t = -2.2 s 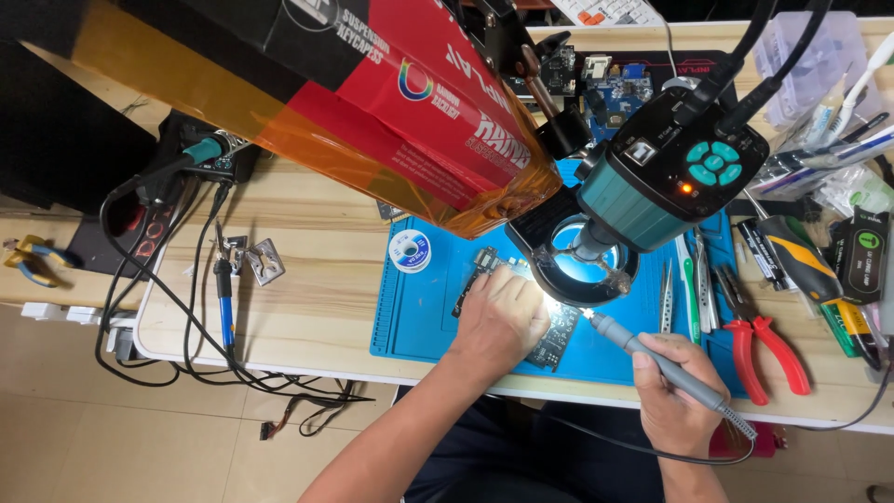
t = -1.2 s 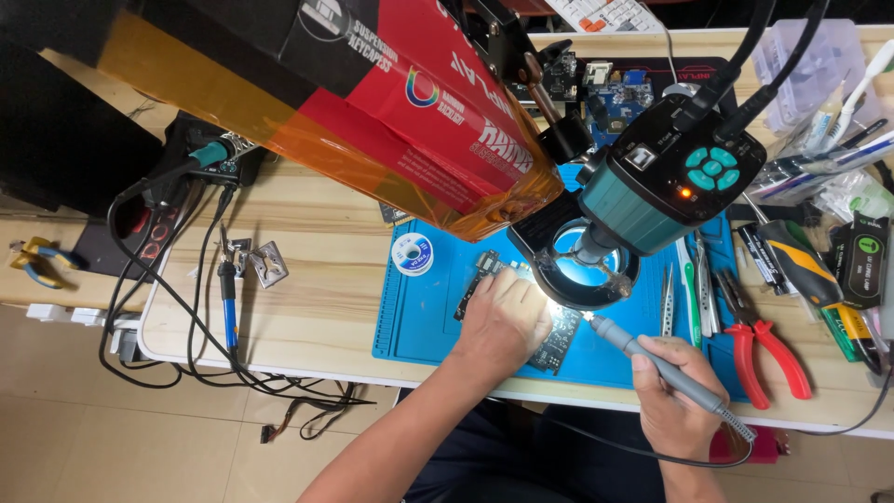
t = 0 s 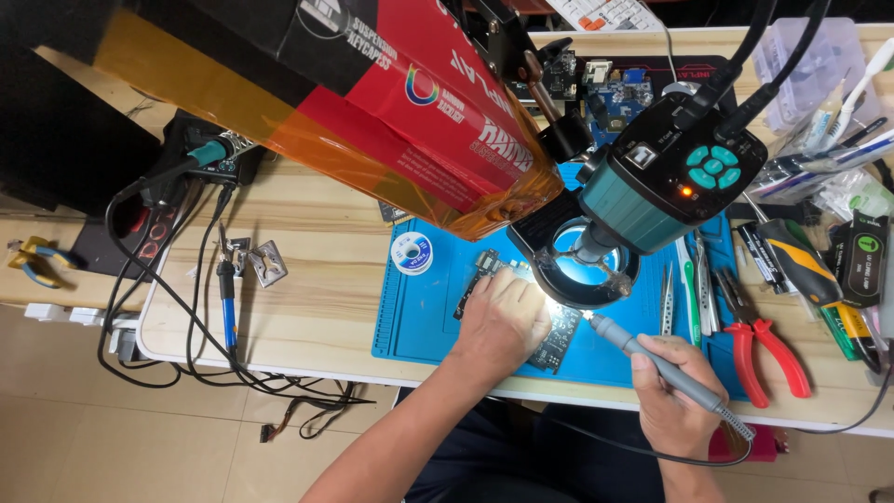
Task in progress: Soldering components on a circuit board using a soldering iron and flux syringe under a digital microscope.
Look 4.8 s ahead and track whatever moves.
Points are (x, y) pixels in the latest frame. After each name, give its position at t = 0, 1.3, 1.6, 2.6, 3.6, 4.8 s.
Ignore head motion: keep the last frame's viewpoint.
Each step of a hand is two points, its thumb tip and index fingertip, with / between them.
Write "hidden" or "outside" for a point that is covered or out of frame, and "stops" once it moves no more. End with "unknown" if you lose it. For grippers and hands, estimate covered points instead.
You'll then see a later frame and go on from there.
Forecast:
flux syringe: hidden hidden hidden hidden (514, 318) (454, 302)
left hand: (529, 298)/(525, 315) (538, 312)/(533, 328) (539, 313)/(533, 328) (538, 311)/(534, 326) (524, 304)/(524, 314) (472, 286)/(473, 293)

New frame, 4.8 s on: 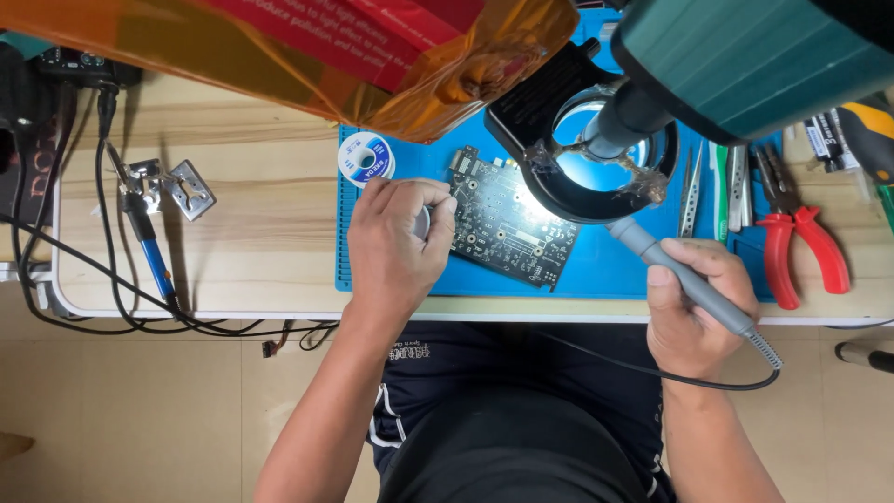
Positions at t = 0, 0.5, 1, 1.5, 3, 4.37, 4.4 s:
black circuit board: (508, 222) (508, 222) (508, 222) (508, 222) (516, 224) (331, 218) (319, 214)
flux syringe: (422, 224) (441, 201) hidden hidden hidden (284, 267) (271, 263)
left hand: (443, 201)/(445, 210) (460, 180)/(459, 172) (435, 190)/(452, 192) (460, 152)/(478, 88) (480, 279)/(502, 203) (339, 288)/(291, 207) (329, 281)/(274, 205)
right hand: (658, 268)/(672, 247) (673, 272)/(690, 232) (662, 270)/(677, 235) (661, 270)/(673, 234) stops

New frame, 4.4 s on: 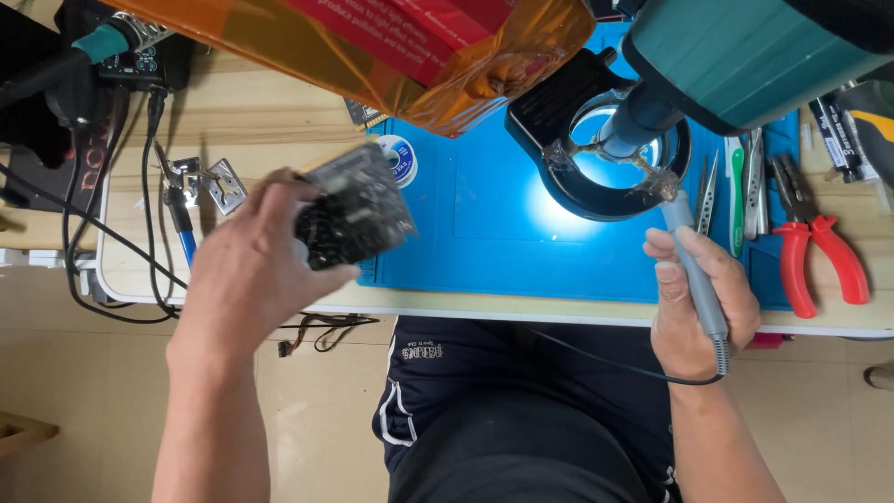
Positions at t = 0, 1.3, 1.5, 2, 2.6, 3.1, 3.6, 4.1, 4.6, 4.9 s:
gray soldering iron: (694, 265) (655, 289) (636, 293) (667, 260) (676, 268) (676, 271) (693, 278) (687, 280) stops
black circuit board: (346, 208) (321, 208) stops
flux syringe: (300, 253) (500, 296) (537, 291) (539, 224) hidden hidden hidden hidden hidden hidden
left hand: (353, 272)/(306, 199) (527, 297)/(537, 287) (569, 292)/(579, 274) (548, 206)/(547, 211) (536, 197)/(538, 206) (529, 193)/(523, 215) (533, 201)/(522, 212) (541, 196)/(526, 217) (540, 206)/(529, 222) (544, 208)/(529, 224)
right hand: (663, 268)/(681, 235) (602, 277)/(619, 257) (585, 286)/(605, 262) (631, 243)/(636, 222) (652, 264)/(643, 231) (669, 273)/(663, 235) (687, 263)/(671, 236) (674, 272)/(667, 240) (671, 271)/(661, 239) (668, 275)/(661, 243)

